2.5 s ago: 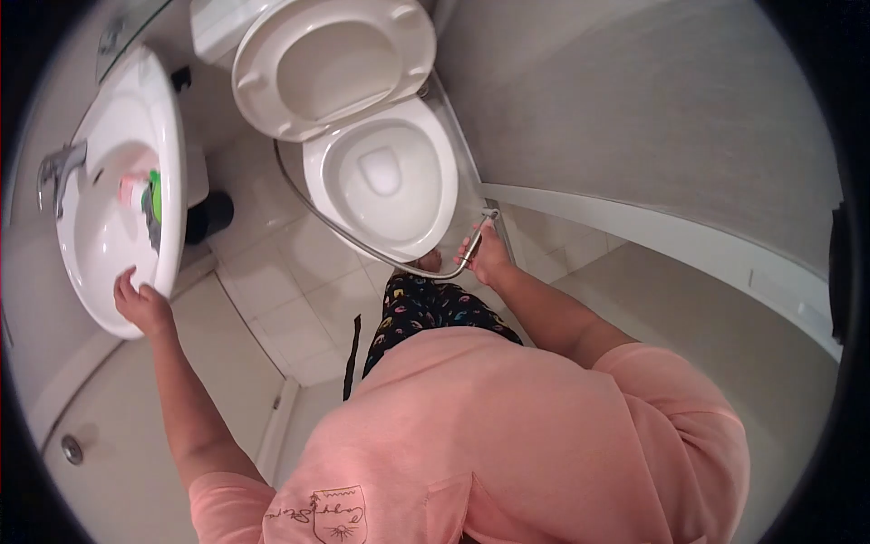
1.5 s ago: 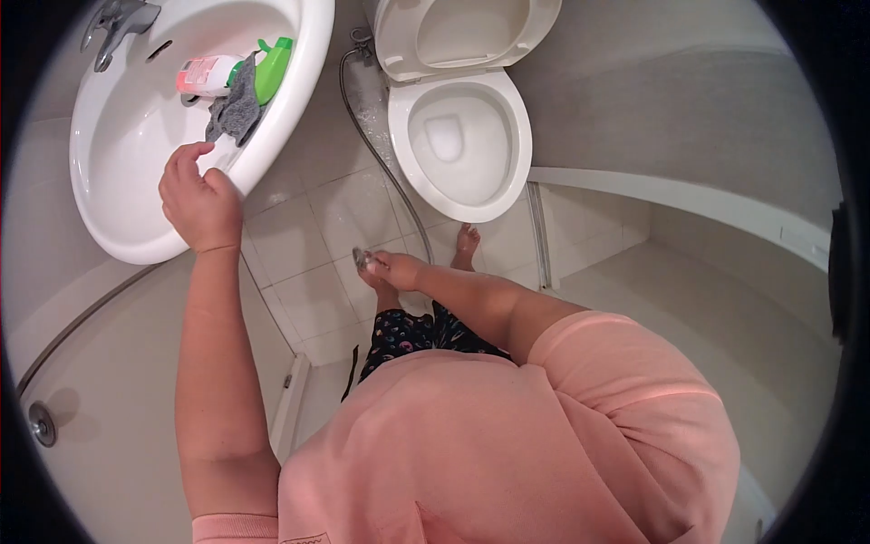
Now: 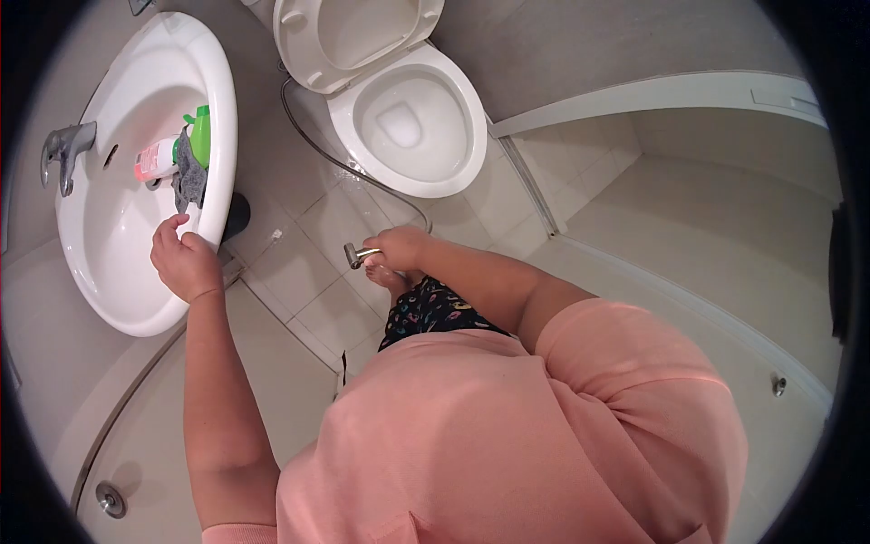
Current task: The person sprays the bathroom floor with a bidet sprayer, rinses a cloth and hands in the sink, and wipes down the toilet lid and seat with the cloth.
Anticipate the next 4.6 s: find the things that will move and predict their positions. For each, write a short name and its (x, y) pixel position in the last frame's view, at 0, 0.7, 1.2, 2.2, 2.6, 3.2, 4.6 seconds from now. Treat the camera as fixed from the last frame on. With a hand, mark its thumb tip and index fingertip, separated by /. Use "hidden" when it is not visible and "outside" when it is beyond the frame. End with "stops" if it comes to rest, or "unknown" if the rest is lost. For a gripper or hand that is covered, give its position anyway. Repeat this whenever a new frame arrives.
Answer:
chrome bidet sprayer: (362, 254) (347, 225) (335, 218) (315, 190) (313, 165) (294, 180) (269, 198)
right hand: (367, 263)/(369, 249) (352, 237)/(355, 224) (342, 230)/(345, 215) (317, 197)/(325, 184) (312, 173)/(321, 173) (295, 184)/(302, 192) (270, 207)/(283, 195)

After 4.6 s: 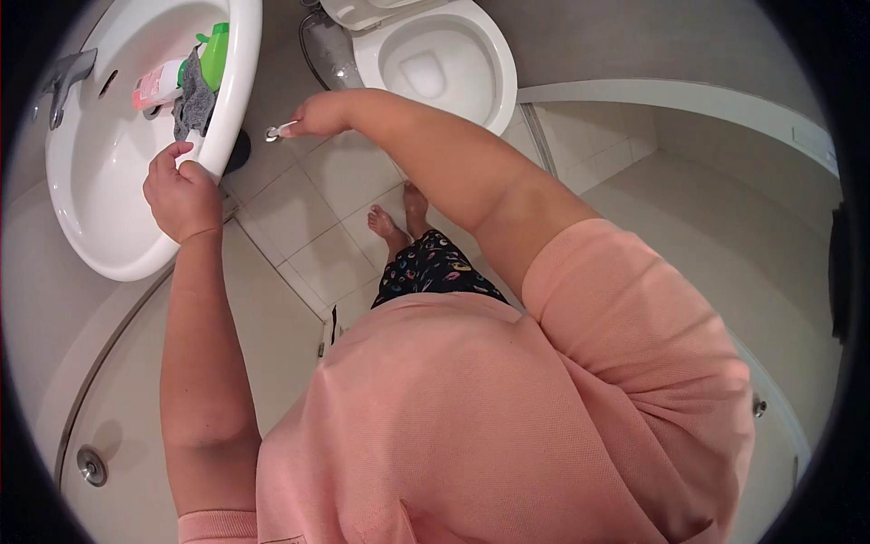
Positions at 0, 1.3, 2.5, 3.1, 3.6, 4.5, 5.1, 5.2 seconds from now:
chrome bidet sprayer: (281, 131) (345, 157) (445, 249) (491, 253) (506, 240) (533, 247) (547, 242) (550, 239)
right hand: (282, 140)/(296, 129) (346, 162)/(364, 156) (456, 242)/(439, 240) (501, 254)/(485, 244) (518, 240)/(502, 232) (535, 241)/(523, 239) (548, 236)/(536, 234) (549, 235)/(537, 232)

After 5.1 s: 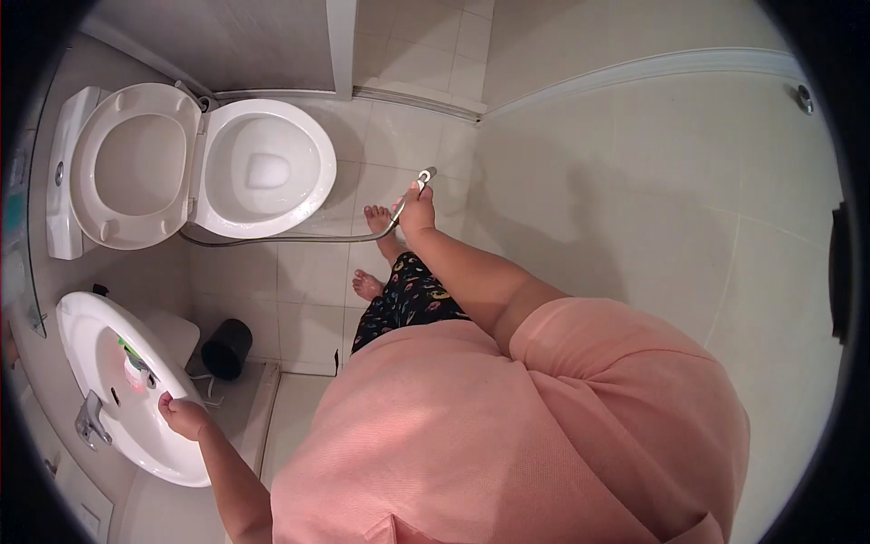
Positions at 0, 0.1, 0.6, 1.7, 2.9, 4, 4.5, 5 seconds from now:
chrome bidet sprayer: (421, 184) (417, 182) (373, 176) (389, 130) (356, 177) (259, 309) (244, 309) (207, 281)
right hand: (413, 182)/(409, 188) (410, 181)/(404, 189) (368, 182)/(365, 189) (381, 132)/(377, 142) (351, 173)/(353, 182) (264, 319)/(270, 311) (248, 321)/(255, 309) (214, 299)/(214, 277)

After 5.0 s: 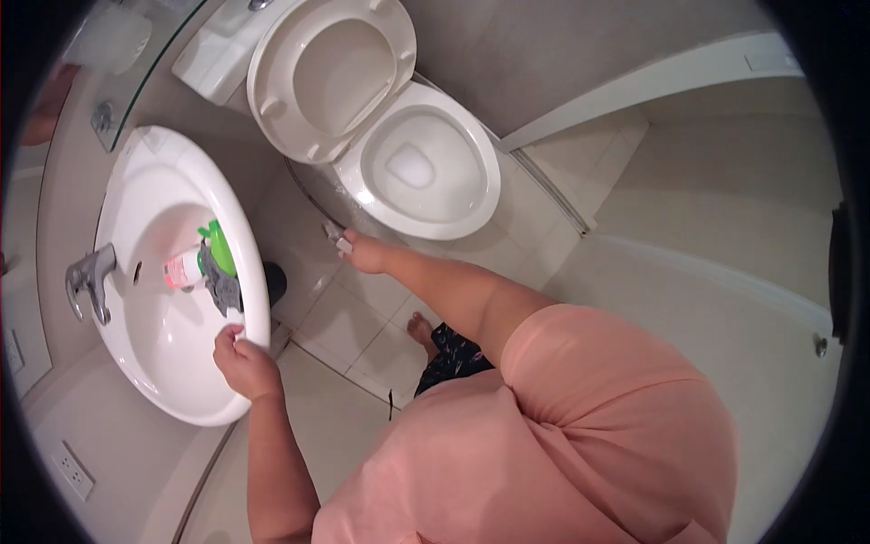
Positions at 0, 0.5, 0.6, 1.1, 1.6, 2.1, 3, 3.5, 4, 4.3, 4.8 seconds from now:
chrome bidet sprayer: (336, 237) (246, 161) (218, 146) (175, 131) (186, 137) (197, 168) hidden hidden hidden hidden hidden
gray cloth: (220, 284) (220, 284) (220, 284) (220, 284) (220, 284) (220, 284) (169, 302) (149, 314) (157, 330) (156, 329) (129, 275)
left hand: (237, 343)/(239, 329) (236, 343)/(238, 329) (239, 344)/(237, 330) (238, 343)/(236, 330) (235, 341)/(233, 328) (227, 340)/(213, 324) (129, 289)/(138, 277) (115, 327)/(127, 318) (144, 305)/(147, 294) (147, 307)/(156, 295) (133, 299)/(143, 283)
right hand: (335, 259)/(340, 237) (252, 184)/(250, 162) (221, 168)/(223, 144) (176, 144)/(177, 125) (184, 151)/(191, 139) (215, 195)/(205, 184) (96, 282)/(92, 270) (136, 321)/(138, 311) (142, 340)/(139, 326) (133, 340)/(136, 326) (80, 248)/(94, 257)

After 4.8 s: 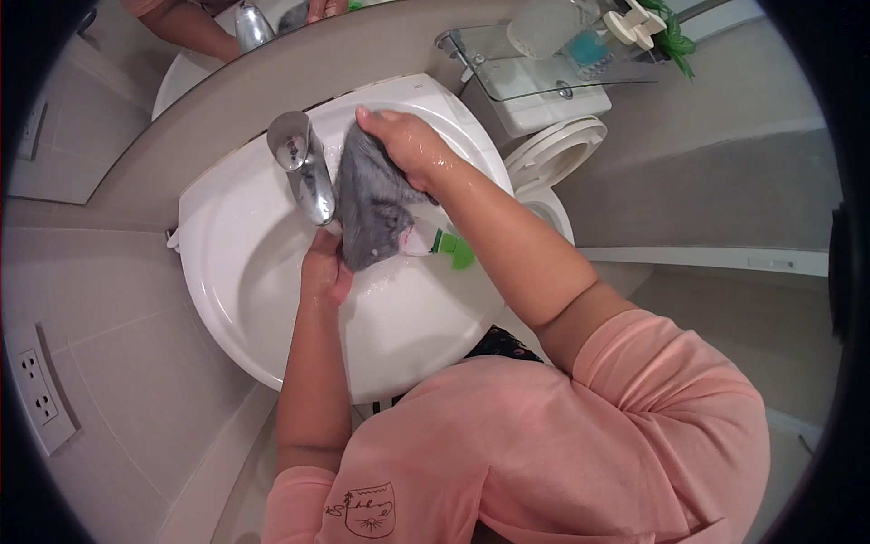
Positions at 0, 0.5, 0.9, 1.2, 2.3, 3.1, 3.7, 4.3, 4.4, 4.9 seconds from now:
gray cloth: (371, 197) (356, 143) (369, 130) (404, 143) (457, 176) (320, 189) (251, 200) (240, 226) (232, 238) (282, 321)
left hand: (328, 221)/(340, 211) (348, 216)/(342, 195) (349, 230)/(349, 215) (353, 217)/(355, 205) (326, 313)/(329, 294) (316, 360)/(312, 348) (319, 357)/(317, 346) (318, 357)/(315, 348) (317, 359)/(315, 349) (303, 381)/(278, 381)
right hand: (357, 120)/(348, 144) (346, 147)/(338, 127) (360, 144)/(352, 125) (379, 126)/(366, 102) (433, 148)/(443, 119) (322, 225)/(318, 199) (215, 255)/(216, 211) (193, 227)/(190, 200) (182, 245)/(178, 223) (271, 389)/(255, 381)

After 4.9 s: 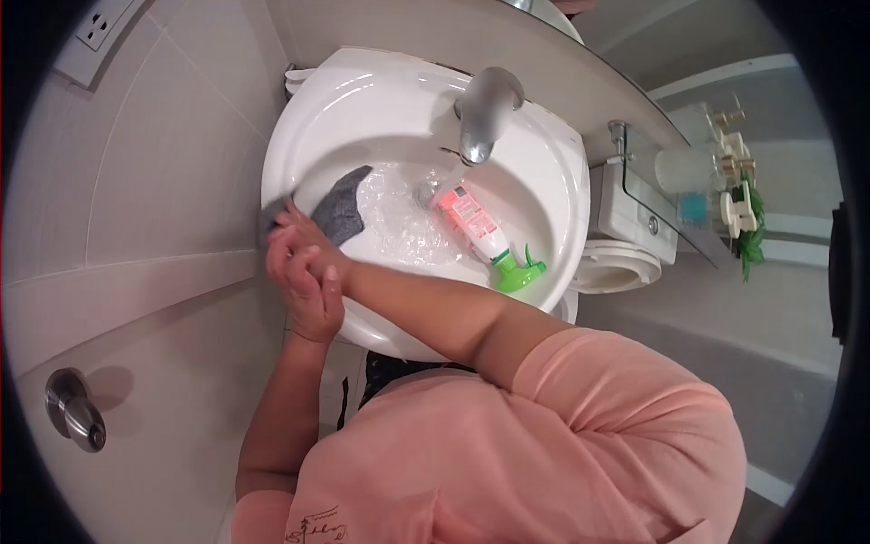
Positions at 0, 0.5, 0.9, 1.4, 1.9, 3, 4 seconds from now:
gray cloth: (336, 211) (434, 246) (438, 226) (447, 221) (455, 219) (451, 220) (452, 200)
spray bottle with green trigger: (477, 227) (477, 227) (477, 227) (474, 222) (556, 142) (554, 132) (554, 132)
left hand: (331, 269)/(313, 247) (431, 261)/(434, 224) (446, 212)/(430, 210) (486, 182)/(467, 178) (488, 171)/(463, 167) (454, 172)/(446, 173) (445, 174)/(444, 181)
right hand: (276, 257)/(268, 237) (433, 247)/(431, 241) (456, 170)/(454, 164) (490, 256)/(499, 206) (595, 164)/(568, 133) (449, 187)/(445, 176) (447, 208)/(464, 174)

